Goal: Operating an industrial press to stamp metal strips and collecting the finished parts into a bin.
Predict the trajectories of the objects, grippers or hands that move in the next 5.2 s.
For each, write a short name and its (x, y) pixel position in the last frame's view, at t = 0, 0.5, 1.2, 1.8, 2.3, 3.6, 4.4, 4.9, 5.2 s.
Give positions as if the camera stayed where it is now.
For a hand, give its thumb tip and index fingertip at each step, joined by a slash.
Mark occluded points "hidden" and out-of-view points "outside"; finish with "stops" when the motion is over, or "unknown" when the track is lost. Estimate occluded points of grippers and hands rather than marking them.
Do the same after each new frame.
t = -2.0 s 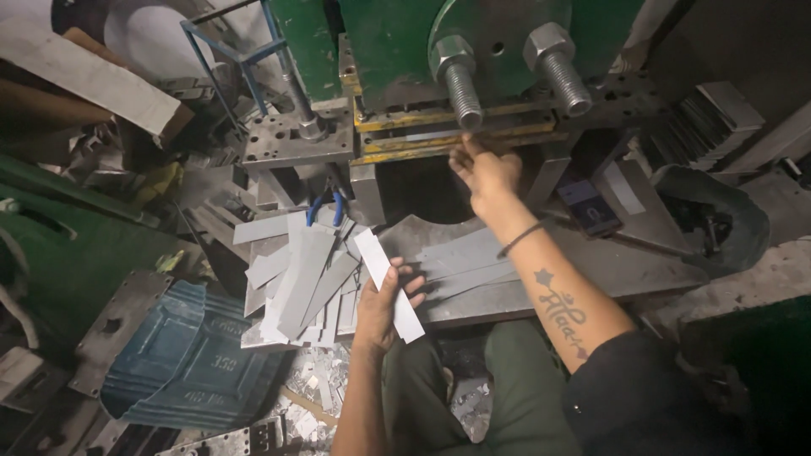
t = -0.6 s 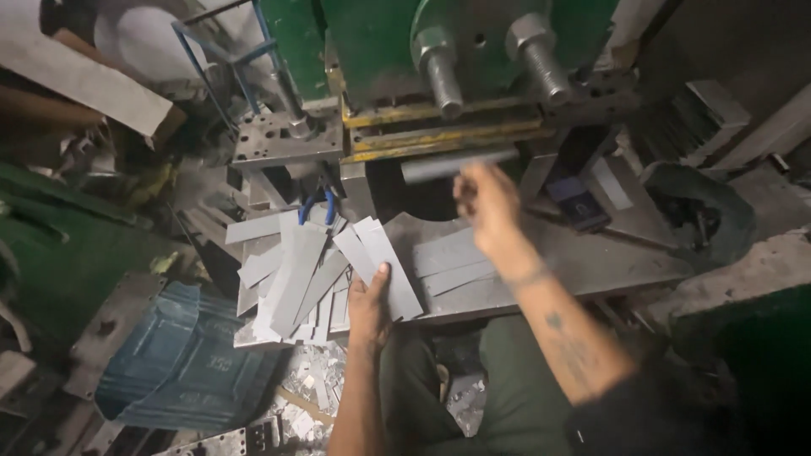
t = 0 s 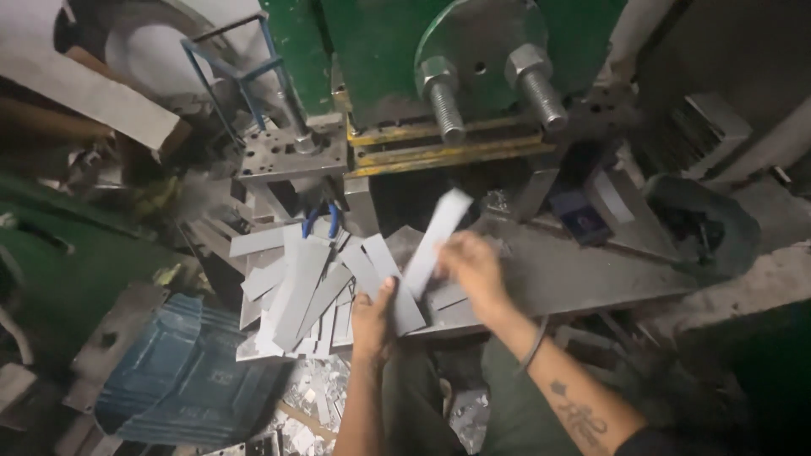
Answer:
grey metal strip: (435, 243) (443, 148) (451, 171) (458, 191) hidden hidden hidden hidden hidden
grey metal strip: (393, 284) (396, 285) (396, 284) (391, 284) (413, 280) hidden hidden hidden hidden
grey metal strip: (364, 275) (369, 278) (368, 274) (364, 273) (381, 269) (388, 294) (401, 293) (450, 159) (438, 150)
left hand: (389, 280)/(389, 274) (392, 281)/(394, 273) (388, 279)/(398, 270) (381, 278)/(384, 268) (386, 276)/(400, 268) (378, 279)/(396, 279) (393, 285)/(398, 268) (370, 279)/(391, 263) (370, 280)/(391, 263)
right hand: (440, 250)/(442, 247) (451, 153)/(451, 156) (458, 156)/(459, 154) (469, 196)/(466, 201) (419, 275)/(419, 278) (468, 165)/(464, 153) (435, 293)/(434, 301) (453, 168)/(453, 169) (444, 153)/(444, 153)

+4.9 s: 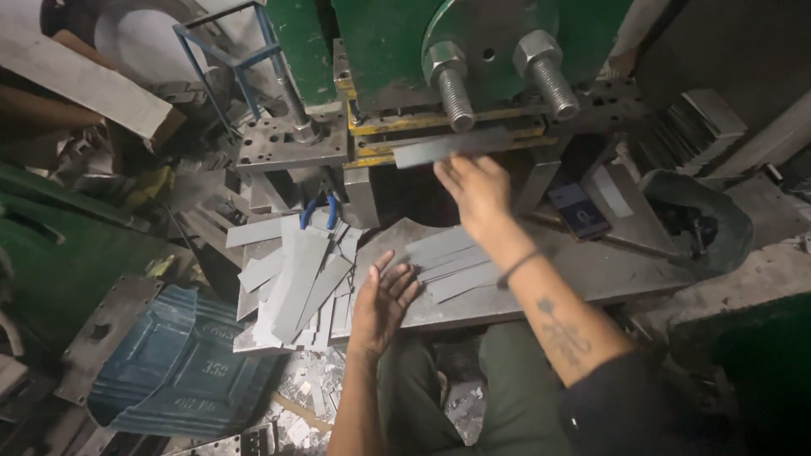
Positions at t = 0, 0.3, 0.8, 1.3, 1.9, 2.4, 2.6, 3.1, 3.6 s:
stack of stamped metal strips: (454, 263) (454, 263) (454, 263) (454, 263) (454, 263) (454, 263) (467, 260) (517, 306) (646, 333)
left hand: (368, 268)/(390, 252) (369, 269)/(389, 253) (368, 269)/(389, 252) (367, 270)/(389, 255) (367, 270)/(390, 256) (363, 270)/(384, 258) (359, 271)/(379, 262) (372, 276)/(383, 265) (428, 303)/(433, 297)
right hand: (454, 158)/(454, 158) (445, 142)/(445, 142) (458, 140)/(460, 153) (455, 139)/(458, 159) (469, 149)/(468, 149) (456, 253)/(465, 259) (431, 283)/(437, 224) (476, 332)/(460, 277) (523, 321)/(511, 297)

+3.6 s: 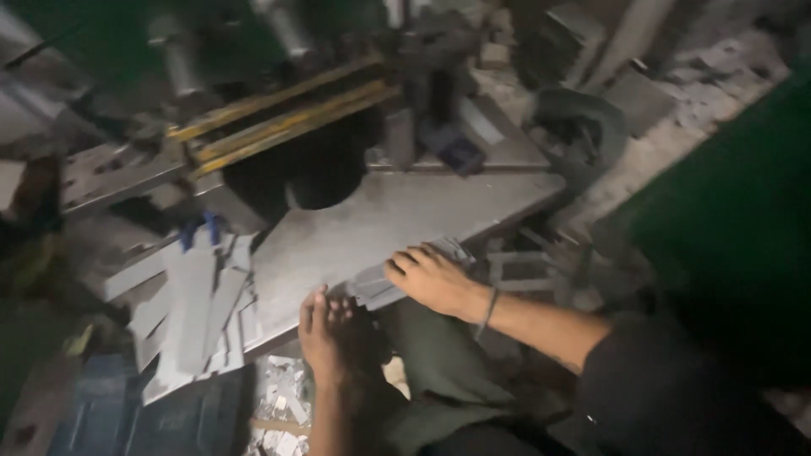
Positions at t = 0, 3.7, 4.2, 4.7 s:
left hand: (317, 297)/(324, 288) outside outside outside

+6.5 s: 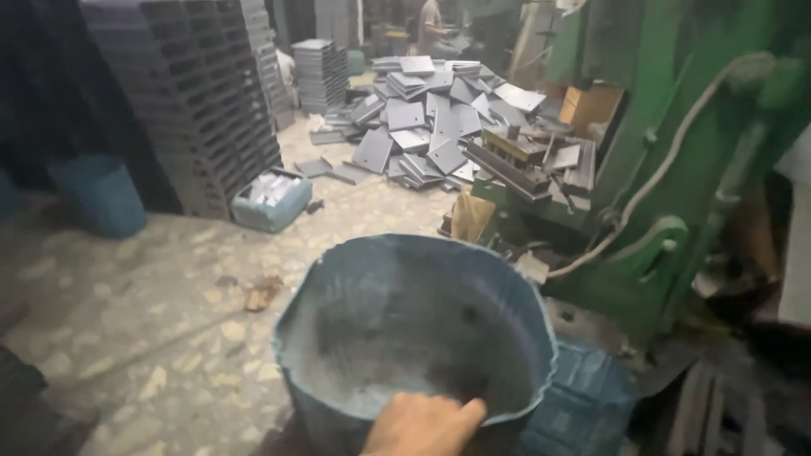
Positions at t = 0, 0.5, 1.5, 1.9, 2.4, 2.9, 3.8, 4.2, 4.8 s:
large blue cut-open plastic bin: (416, 345) (407, 333) (451, 356) (410, 344) (452, 357) (434, 366) (291, 338) (304, 360) (256, 441)
left hand: (464, 434)/(463, 424) (474, 375)/(474, 368) (440, 391)/(432, 352) (365, 409)/(360, 375) (425, 453)/(449, 416) (397, 442)/(423, 420) (260, 384)/(272, 370) (267, 402)/(275, 402) (198, 431)/(196, 434)

